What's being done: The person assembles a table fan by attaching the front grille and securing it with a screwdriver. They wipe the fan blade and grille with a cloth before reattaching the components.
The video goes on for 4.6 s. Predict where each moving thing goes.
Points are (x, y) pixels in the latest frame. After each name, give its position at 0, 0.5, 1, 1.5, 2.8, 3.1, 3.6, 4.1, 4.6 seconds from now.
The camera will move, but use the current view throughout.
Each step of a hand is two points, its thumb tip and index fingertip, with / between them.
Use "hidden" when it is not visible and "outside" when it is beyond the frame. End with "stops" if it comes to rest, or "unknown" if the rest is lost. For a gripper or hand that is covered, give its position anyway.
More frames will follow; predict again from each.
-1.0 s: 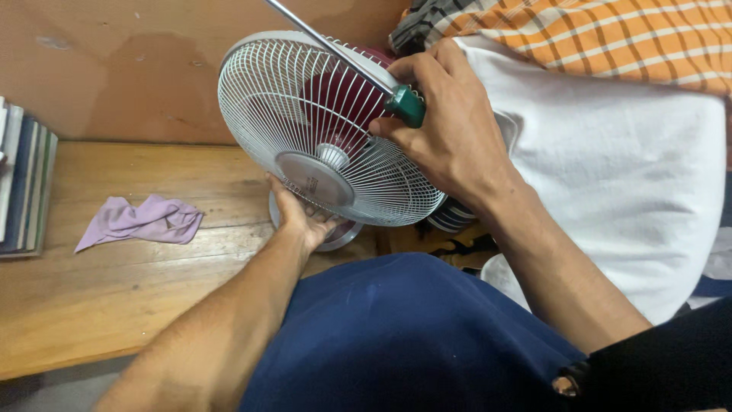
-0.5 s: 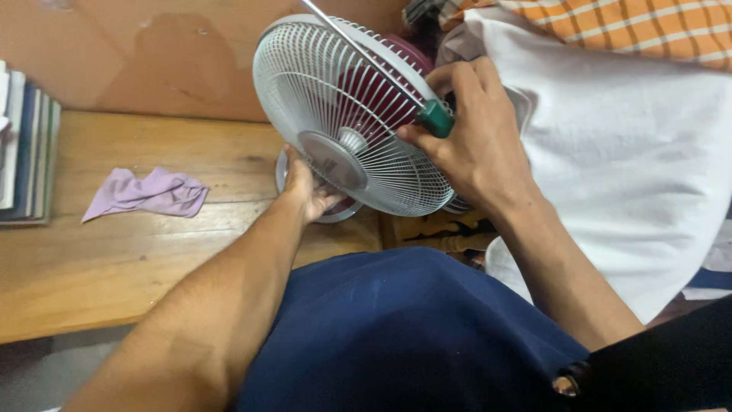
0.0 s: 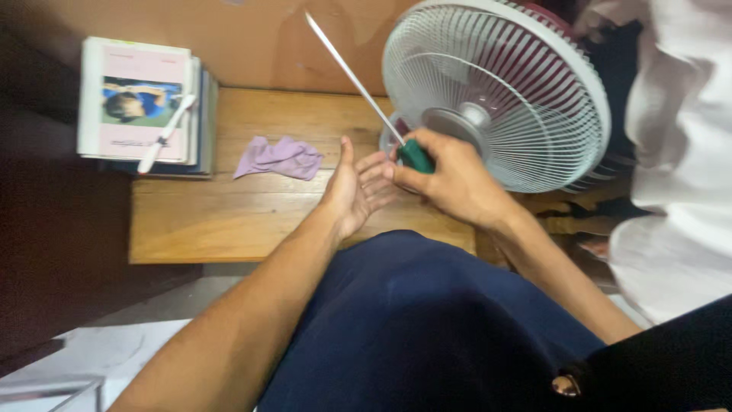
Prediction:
green-handled screwdriver: (380, 114) (224, 186) (169, 128) (167, 105) (144, 96) (157, 96) (157, 84) (146, 65) (146, 65)
lilac cloth: (280, 159) (280, 159) (280, 159) (280, 159) (273, 152) (274, 130) (275, 138) stops
left hand: (341, 141)/(385, 155) (251, 189)/(260, 186) (190, 145)/(183, 149) (195, 144)/(192, 139) (145, 117)/(144, 102) (152, 123)/(151, 91) (161, 118)/(152, 87) (308, 76)/(315, 106) (399, 82)/(386, 144)
right hand: (389, 175)/(400, 163) (256, 207)/(253, 201) (295, 181)/(300, 165) (296, 149)/(292, 123) (291, 159)/(291, 155) (280, 143)/(278, 132) (319, 173)/(319, 174) (400, 109)/(371, 134) (502, 141)/(456, 203)

